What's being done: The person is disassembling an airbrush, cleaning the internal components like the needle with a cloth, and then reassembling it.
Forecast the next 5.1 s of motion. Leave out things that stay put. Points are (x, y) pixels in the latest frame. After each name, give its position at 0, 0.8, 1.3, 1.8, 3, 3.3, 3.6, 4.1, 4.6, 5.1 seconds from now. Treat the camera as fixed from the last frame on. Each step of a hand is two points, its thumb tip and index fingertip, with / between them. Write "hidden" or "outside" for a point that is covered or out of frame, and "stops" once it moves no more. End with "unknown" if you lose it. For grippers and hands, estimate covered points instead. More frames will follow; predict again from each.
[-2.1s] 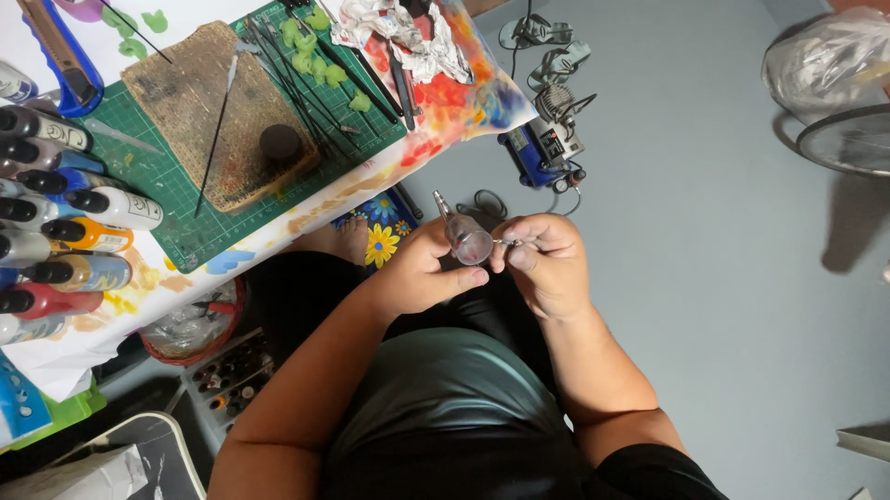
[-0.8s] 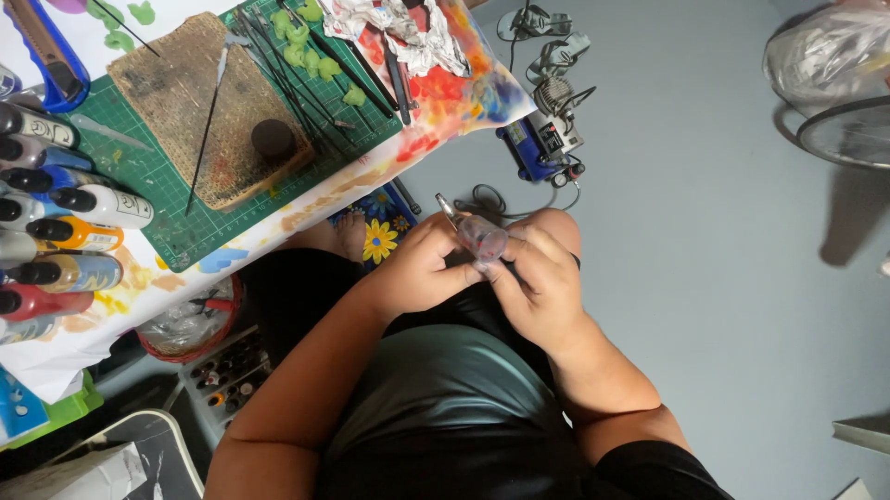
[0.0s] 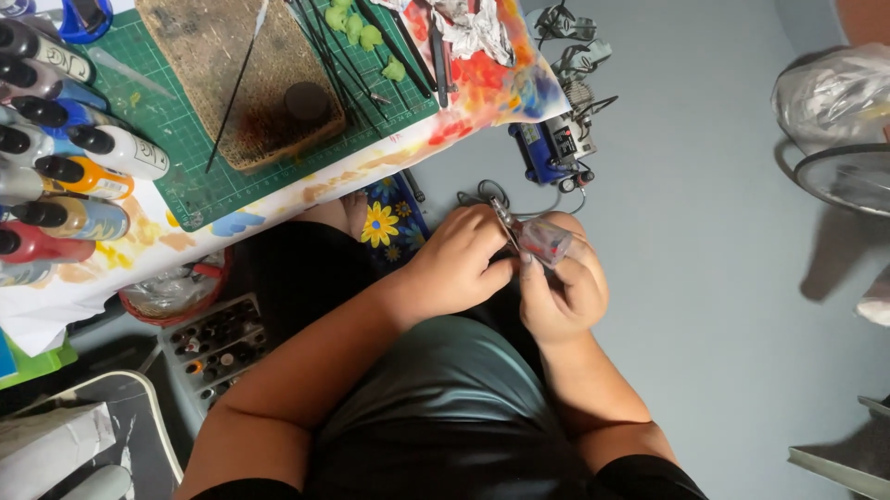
silver airbrush with translucent cup: (523, 239) (516, 233) (518, 241) (509, 261) (512, 261) (520, 260) (517, 259) (521, 267) stops
left hand: (520, 257)/(504, 254) (520, 249)/(507, 254) (528, 255)/(514, 263) (528, 264)/(522, 268) (530, 271)/(526, 268) (534, 271)/(530, 267) (536, 271)/(534, 267) (537, 276)/(535, 270) stops
right hand: (520, 247)/(531, 251) (519, 240)/(522, 246) (521, 253)/(531, 261) (524, 273)/(530, 278) (544, 265)/(542, 269) (540, 263)/(541, 270) (531, 272)/(535, 276) (536, 280)/(542, 280) stops

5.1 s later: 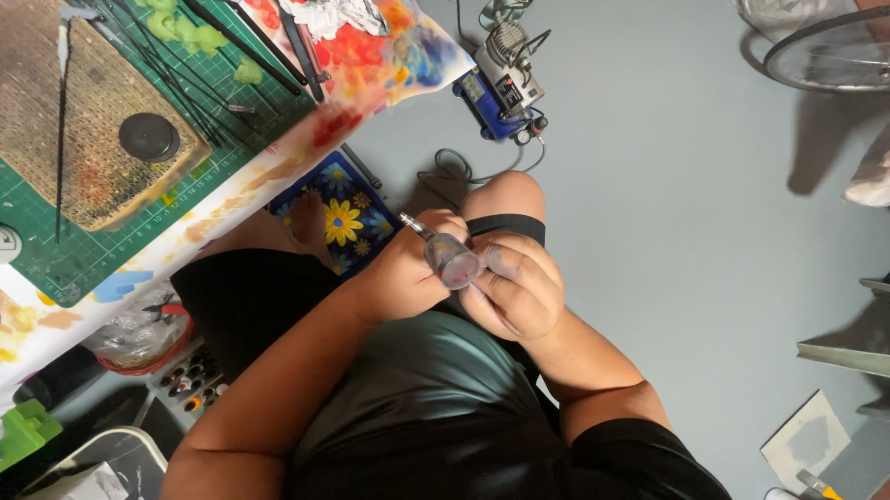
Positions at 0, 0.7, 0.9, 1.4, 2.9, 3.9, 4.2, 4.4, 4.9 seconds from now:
silver airbrush with translucent cup: (446, 257) (445, 259) (450, 257) (448, 209) (364, 22) stops
left hand: (475, 260)/(472, 250) (477, 267)/(475, 254) (478, 265)/(476, 252) (480, 241)/(477, 225) (414, 46)/(429, 62) (414, 42)/(431, 50) stops
right hand: (466, 267)/(468, 270) (462, 271)/(466, 271) (463, 262)/(472, 269) (450, 234)/(461, 232) (395, 24)/(391, 29) (396, 24)/(391, 27) (397, 24)/(390, 20) stops

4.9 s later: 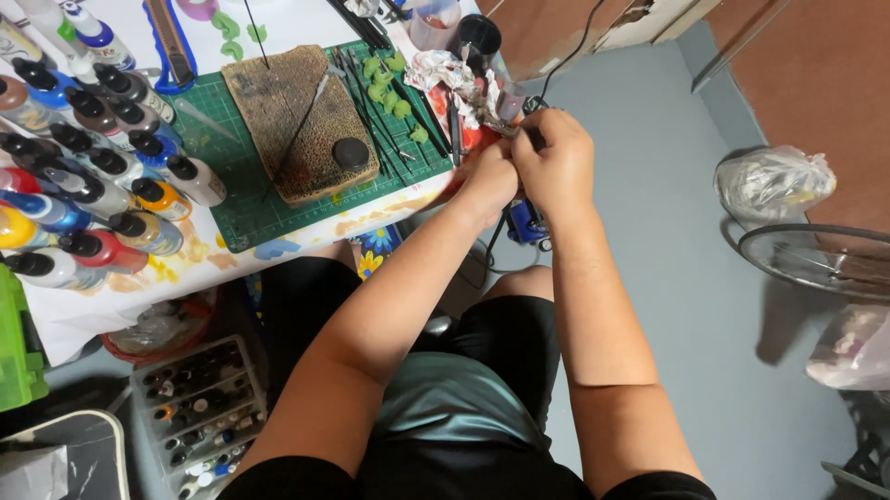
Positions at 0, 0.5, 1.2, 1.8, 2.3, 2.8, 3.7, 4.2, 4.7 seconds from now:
silver airbrush with translucent cup: (506, 124) (511, 121) (520, 119) (528, 111) stops
left hand: (537, 144)/(543, 152) (532, 147)/(539, 156) (529, 150)/(536, 152) (546, 136)/(552, 143) (551, 129)/(555, 143) stops
right hand: (524, 131)/(521, 126) (526, 130)/(524, 125) (535, 130)/(536, 125) (546, 118)/(542, 113) stops

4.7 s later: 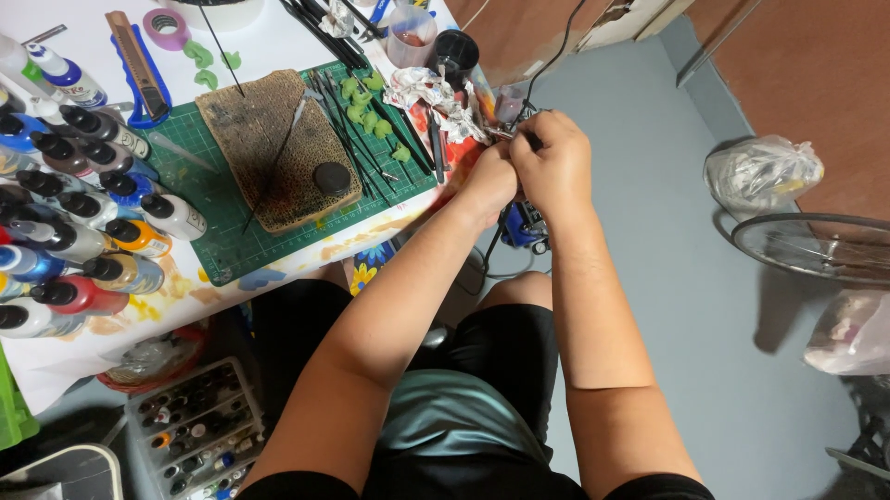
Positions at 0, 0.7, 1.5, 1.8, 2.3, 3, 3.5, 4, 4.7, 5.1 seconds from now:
silver airbrush with translucent cup: (505, 126) (504, 126) (503, 126) (505, 127) (505, 126) (506, 126) (515, 149) (526, 188) (514, 194) (509, 197)
left hand: (533, 143)/(540, 157) (533, 141)/(539, 157) (533, 141)/(539, 156) (534, 141)/(540, 157) (536, 147)/(542, 156) (539, 155)/(543, 155) (543, 178)/(546, 170) (547, 224)/(560, 211) (517, 202)/(524, 215) (507, 194)/(521, 212)
right hand: (525, 134)/(520, 131) (525, 132)/(519, 130) (525, 133)/(520, 129) (525, 134)/(521, 131) (524, 135)/(519, 132) (523, 136)/(520, 135) (533, 166)/(533, 164) (555, 205)/(543, 196) (547, 213)/(535, 207) (534, 228)/(536, 228)

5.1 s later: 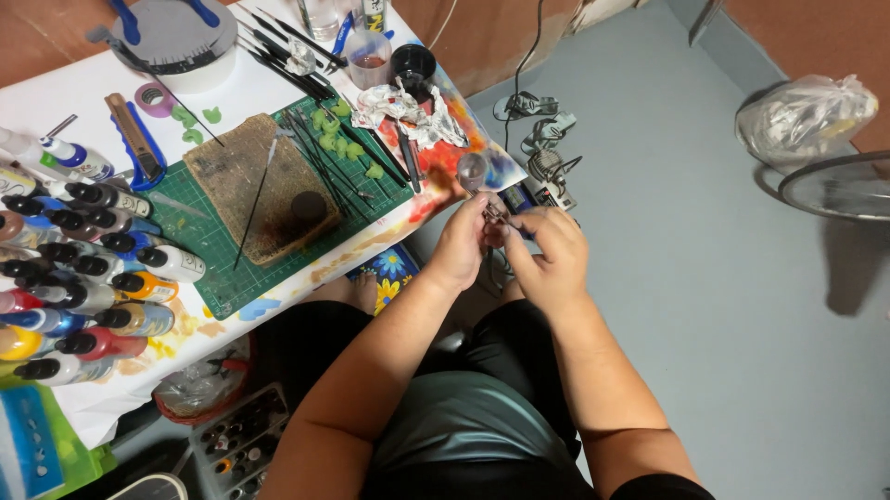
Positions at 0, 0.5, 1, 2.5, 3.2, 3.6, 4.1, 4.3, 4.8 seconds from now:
silver airbrush with translucent cup: (483, 197) (480, 205) (484, 216) (344, 231) (374, 210) (393, 210) stops
left hand: (483, 195)/(503, 209) (484, 205)/(502, 217) (492, 218)/(499, 235) (346, 231)/(373, 252) (374, 209)/(406, 232) (395, 206)/(421, 221) (397, 210)/(420, 226) (396, 209)/(419, 226) (404, 204)/(421, 226)
right hand: (508, 224)/(511, 223) (506, 239)/(509, 235) (510, 249)/(514, 247) (364, 167)/(364, 167) (431, 240)/(438, 237) (439, 241)/(453, 227) (441, 241)/(455, 221) (440, 241)/(453, 221) (439, 239)/(439, 226)

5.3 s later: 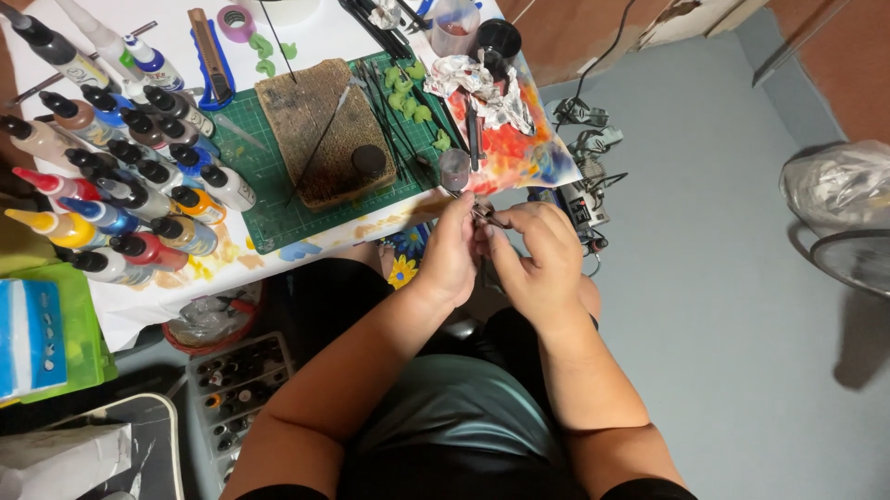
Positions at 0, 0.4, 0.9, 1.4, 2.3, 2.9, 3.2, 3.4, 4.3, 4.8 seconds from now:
silver airbrush with translucent cup: (464, 194) (470, 198) (471, 203) (409, 185) (427, 184) (457, 193) (457, 197) (459, 198) (470, 204) (469, 205)
small threaded metal sleeve: (426, 162) (426, 162) (426, 162) (426, 162) (515, 194) (534, 226) (516, 237) (510, 236) (506, 232) hidden
left hand: (467, 189)/(488, 204) (472, 195)/(491, 213) (474, 202)/(494, 217) (410, 184)/(436, 212) (427, 180)/(448, 213) (460, 192)/(475, 221) (462, 197)/(477, 215) (465, 197)/(479, 217) (480, 208)/(486, 232) (482, 211)/(489, 235)
right hand: (491, 223)/(498, 216) (488, 223)/(497, 214) (492, 231)/(498, 227) (458, 170)/(459, 164) (519, 203)/(519, 178) (539, 227)/(538, 221) (506, 242)/(521, 233) (504, 239)/(516, 232) (497, 231)/(507, 227) (498, 236)/(504, 231)

